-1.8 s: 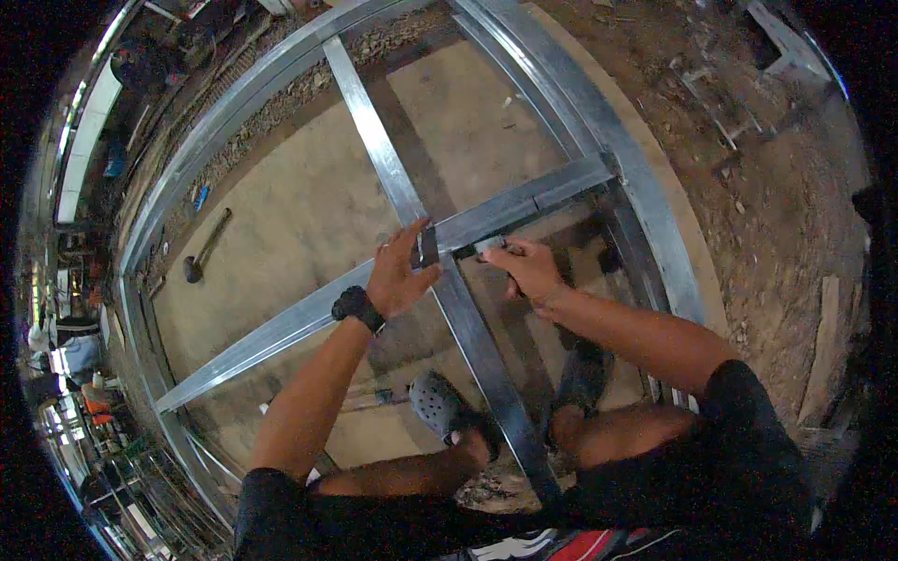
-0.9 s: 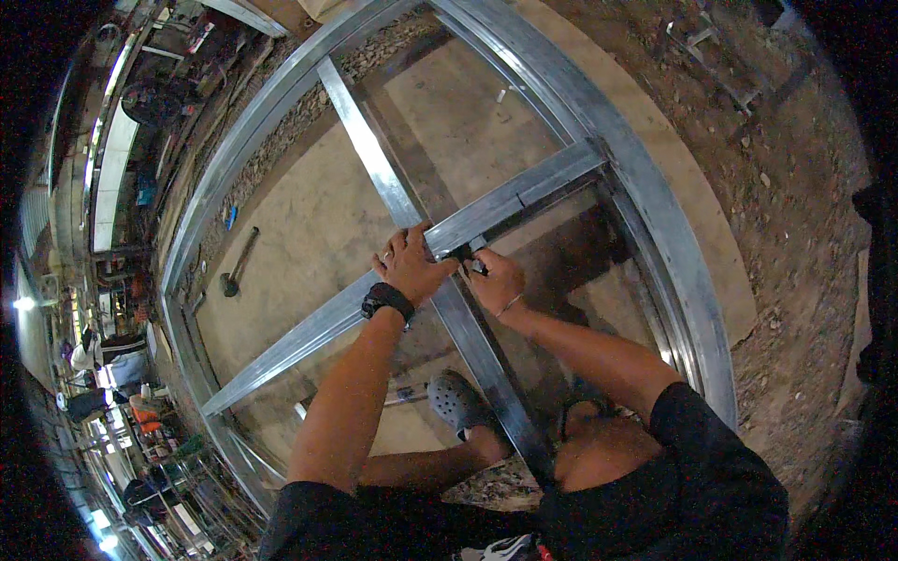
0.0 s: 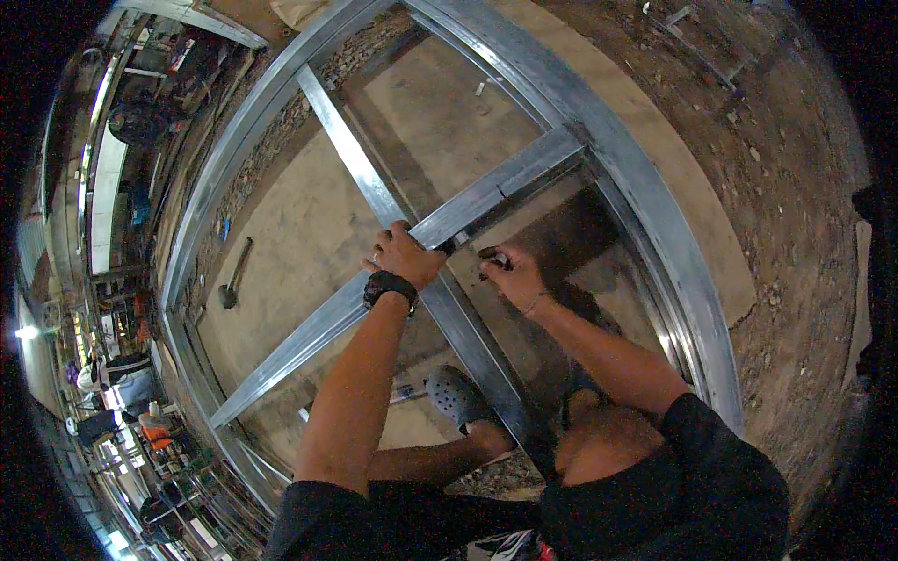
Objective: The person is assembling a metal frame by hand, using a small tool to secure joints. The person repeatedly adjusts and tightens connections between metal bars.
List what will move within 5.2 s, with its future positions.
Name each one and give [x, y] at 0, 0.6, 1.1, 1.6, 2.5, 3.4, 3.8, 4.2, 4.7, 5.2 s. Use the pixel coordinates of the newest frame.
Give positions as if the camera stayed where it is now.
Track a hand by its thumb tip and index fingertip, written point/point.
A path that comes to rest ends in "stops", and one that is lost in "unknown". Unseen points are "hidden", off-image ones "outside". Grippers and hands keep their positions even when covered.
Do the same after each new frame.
small metal strip with dark end: [456, 241] [457, 238] [459, 260] [450, 253] [459, 245] [456, 255] [457, 248] stops
small black and silver tool: [497, 258] [473, 251] [497, 268] [479, 259] [469, 254] stops
left hand: [445, 253]/[402, 229] [442, 258]/[401, 226] [440, 271]/[412, 211] [442, 264]/[419, 217] [453, 263]/[418, 215] [445, 260]/[424, 219] [439, 263]/[422, 219] [438, 266]/[420, 221] [443, 262]/[419, 219] [441, 256]/[416, 223]
right hand: [481, 263]/[481, 253] [453, 254]/[457, 249] [470, 269]/[471, 270] [451, 242]/[453, 252] [453, 260]/[459, 254] [452, 267]/[453, 256] [454, 256]/[464, 254] [446, 253]/[460, 252] [450, 252]/[457, 249] [466, 249]/[474, 248]

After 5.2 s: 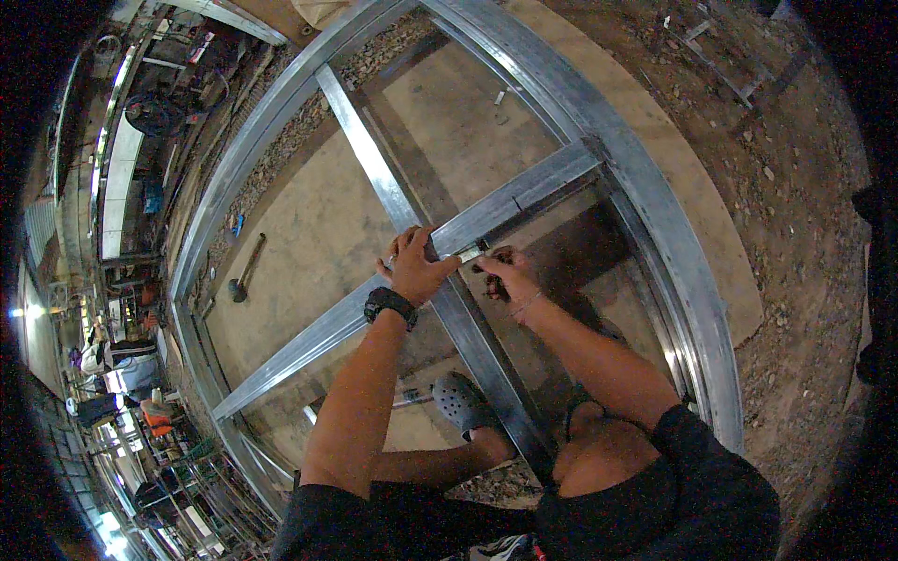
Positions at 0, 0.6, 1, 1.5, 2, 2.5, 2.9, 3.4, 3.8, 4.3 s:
small black and silver tool: [484, 268] [493, 248] [496, 248] [497, 249] [535, 258] [510, 245] [502, 240] [498, 236] [486, 244] [487, 244]
right hand: [479, 259]/[488, 257] [482, 257]/[484, 245] [486, 255]/[487, 246] [487, 252]/[489, 244] [535, 251]/[530, 235] [509, 255]/[504, 234] [509, 239]/[507, 226] [497, 240]/[494, 241] [494, 240]/[485, 250] [495, 239]/[487, 247]

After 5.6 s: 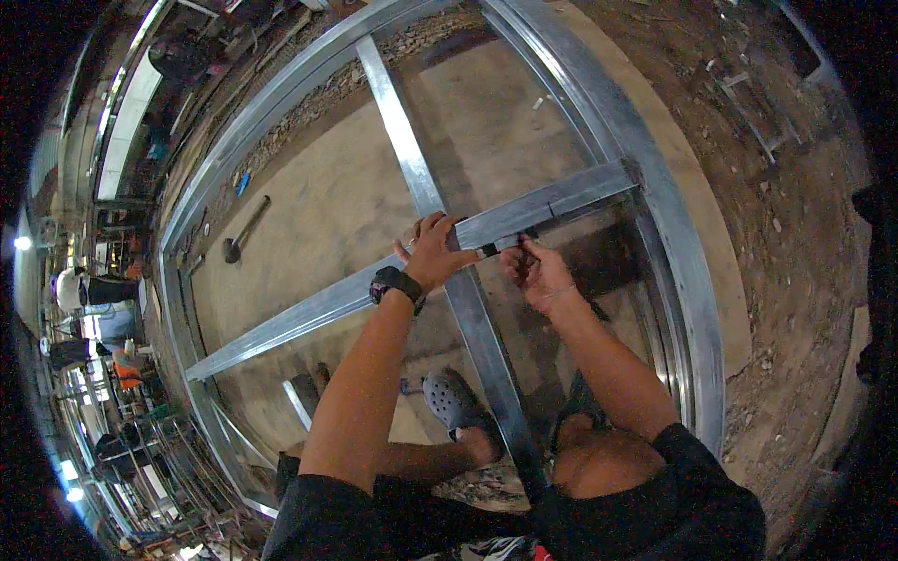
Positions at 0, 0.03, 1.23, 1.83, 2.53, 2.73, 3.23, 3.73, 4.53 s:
right hand: [528, 235]/[516, 241] [529, 235]/[517, 242] [532, 232]/[522, 234] [532, 231]/[523, 228] [531, 231]/[524, 224] [531, 233]/[523, 226] [529, 235]/[520, 229] [537, 232]/[529, 229] [534, 233]/[527, 231]

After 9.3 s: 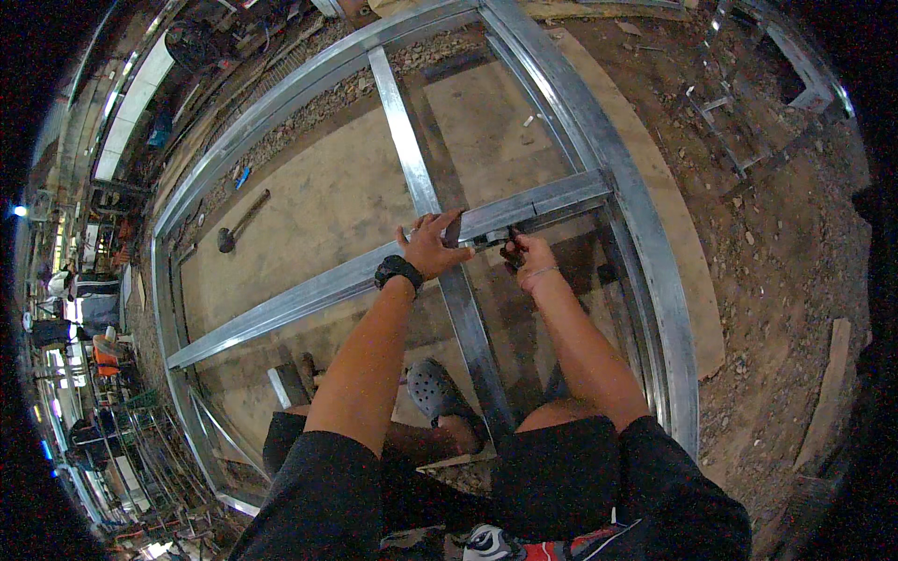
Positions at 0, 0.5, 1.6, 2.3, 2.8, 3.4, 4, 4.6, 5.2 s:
small black and silver tool: [500, 234] [499, 235] [498, 234] [500, 235] [520, 259] [523, 251] [537, 256] [515, 246] [521, 248]
right hand: [518, 232]/[513, 233] [516, 232]/[511, 233] [514, 230]/[510, 232] [515, 230]/[511, 229] [531, 237]/[521, 241] [505, 247]/[510, 246] [516, 257]/[523, 256] [500, 242]/[506, 243] [506, 246]/[507, 239]

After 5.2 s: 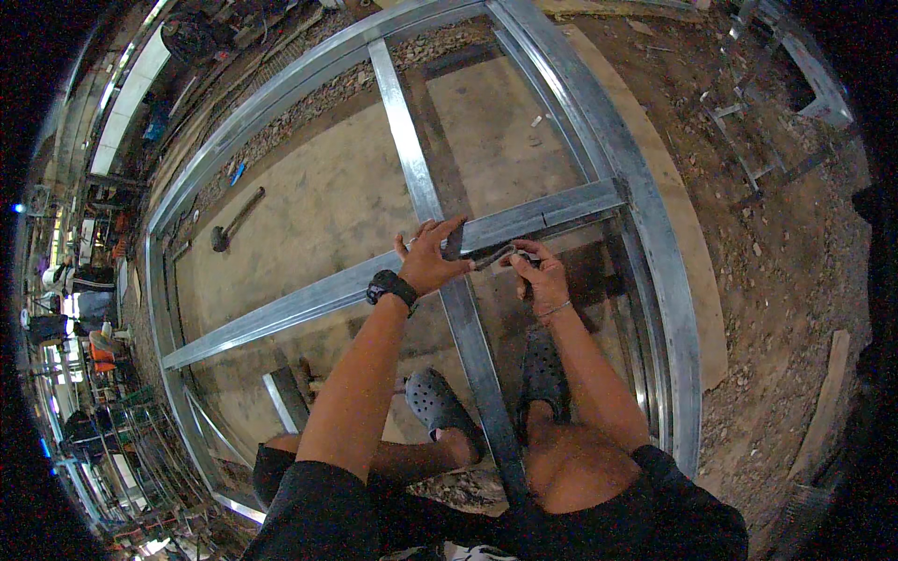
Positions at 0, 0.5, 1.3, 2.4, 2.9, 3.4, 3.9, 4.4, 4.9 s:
small black and silver tool: [528, 258] [519, 258] [514, 277] [505, 261] [500, 263] [504, 259] [507, 261] [507, 264] [540, 272]
left hand: [474, 272]/[459, 219] [467, 268]/[460, 220] [467, 259]/[450, 225] [474, 266]/[445, 221] [467, 270]/[439, 224] [470, 269]/[444, 221] [479, 262]/[457, 221] stops
right hand: [512, 257]/[513, 248] [499, 262]/[509, 247] [492, 277]/[502, 265] [481, 259]/[488, 261] [477, 262]/[486, 264] [500, 248]/[503, 260] [500, 249]/[502, 259] [508, 250]/[508, 256] [553, 246]/[550, 238]

